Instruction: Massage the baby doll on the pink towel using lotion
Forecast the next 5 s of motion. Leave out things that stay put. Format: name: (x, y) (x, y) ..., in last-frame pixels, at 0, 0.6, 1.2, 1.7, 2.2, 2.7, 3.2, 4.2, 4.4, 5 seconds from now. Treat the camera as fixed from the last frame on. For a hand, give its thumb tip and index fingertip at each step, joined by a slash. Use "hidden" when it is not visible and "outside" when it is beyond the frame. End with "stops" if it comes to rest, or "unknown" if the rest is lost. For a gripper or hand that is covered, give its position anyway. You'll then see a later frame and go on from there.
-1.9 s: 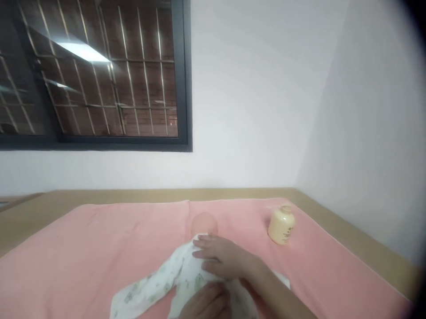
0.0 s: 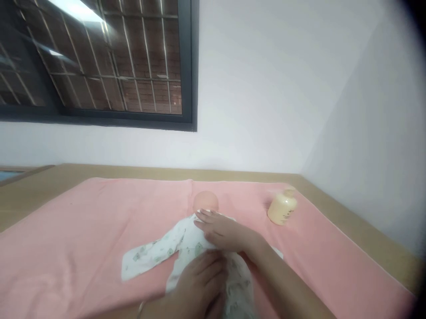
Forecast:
left hand: (222, 293)/(234, 275) (221, 292)/(233, 277) (224, 290)/(237, 274) (223, 291)/(236, 281) (223, 289)/(232, 282) (225, 292)/(232, 280) (224, 292)/(234, 276) (223, 292)/(227, 294) (217, 267)/(220, 275) (230, 245)/(234, 252)
right hand: (206, 234)/(194, 226) (204, 236)/(195, 221) (202, 232)/(193, 221) (201, 237)/(188, 235) (198, 241)/(187, 243) (208, 241)/(192, 237) (211, 231)/(198, 225) (199, 233)/(185, 241) (197, 232)/(185, 243) (207, 219)/(197, 219)

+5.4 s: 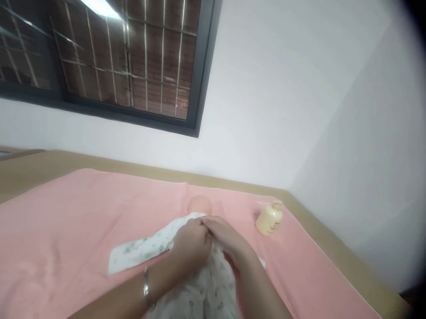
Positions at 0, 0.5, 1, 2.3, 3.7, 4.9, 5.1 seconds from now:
baby doll in white patterned onesie: (198, 257) (195, 260) (196, 262) (195, 264) stops
left hand: (204, 234)/(209, 235) (196, 220)/(190, 226) (196, 220)/(190, 228) (196, 217)/(190, 224) (201, 225)/(190, 230) (199, 227)/(189, 229) (199, 230)/(189, 230)
right hand: (206, 218)/(195, 225) (206, 234)/(205, 232) (206, 219)/(210, 228) (206, 223)/(210, 228) (206, 222)/(210, 233) (210, 227)/(211, 232) (211, 223)/(212, 232)

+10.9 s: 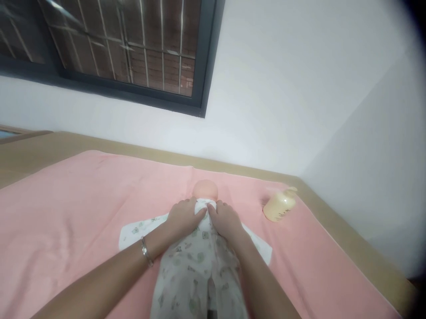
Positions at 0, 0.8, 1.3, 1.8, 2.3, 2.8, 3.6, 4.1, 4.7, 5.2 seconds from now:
left hand: (205, 208)/(198, 212) (202, 208)/(196, 212) (202, 216)/(198, 212) (203, 216)/(198, 215) (203, 215)/(196, 214) (200, 218)/(198, 217) (204, 216)/(196, 210) (205, 218)/(199, 209) (202, 219)/(199, 220) (206, 210)/(199, 210)
right hand: (211, 204)/(216, 209) (214, 217)/(212, 219) (212, 208)/(210, 217) (213, 206)/(211, 216) (213, 209)/(212, 217) (212, 213)/(214, 218) stops

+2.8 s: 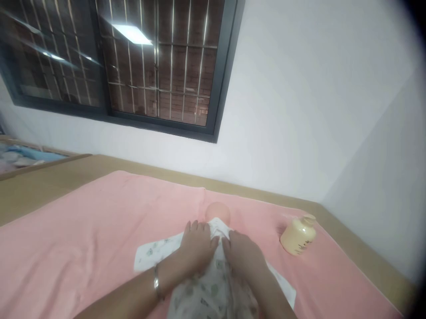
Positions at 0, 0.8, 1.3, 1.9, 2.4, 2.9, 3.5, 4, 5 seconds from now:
baby doll in white patterned onesie: (213, 269) (214, 274) stops
left hand: (214, 241)/(212, 240) (218, 239)/(210, 232) (219, 242)/(212, 231) (216, 243)/(212, 244) (220, 233)/(213, 233) (219, 231)/(213, 231) (219, 231)/(213, 231) (219, 231)/(213, 232) (216, 240)/(214, 242)

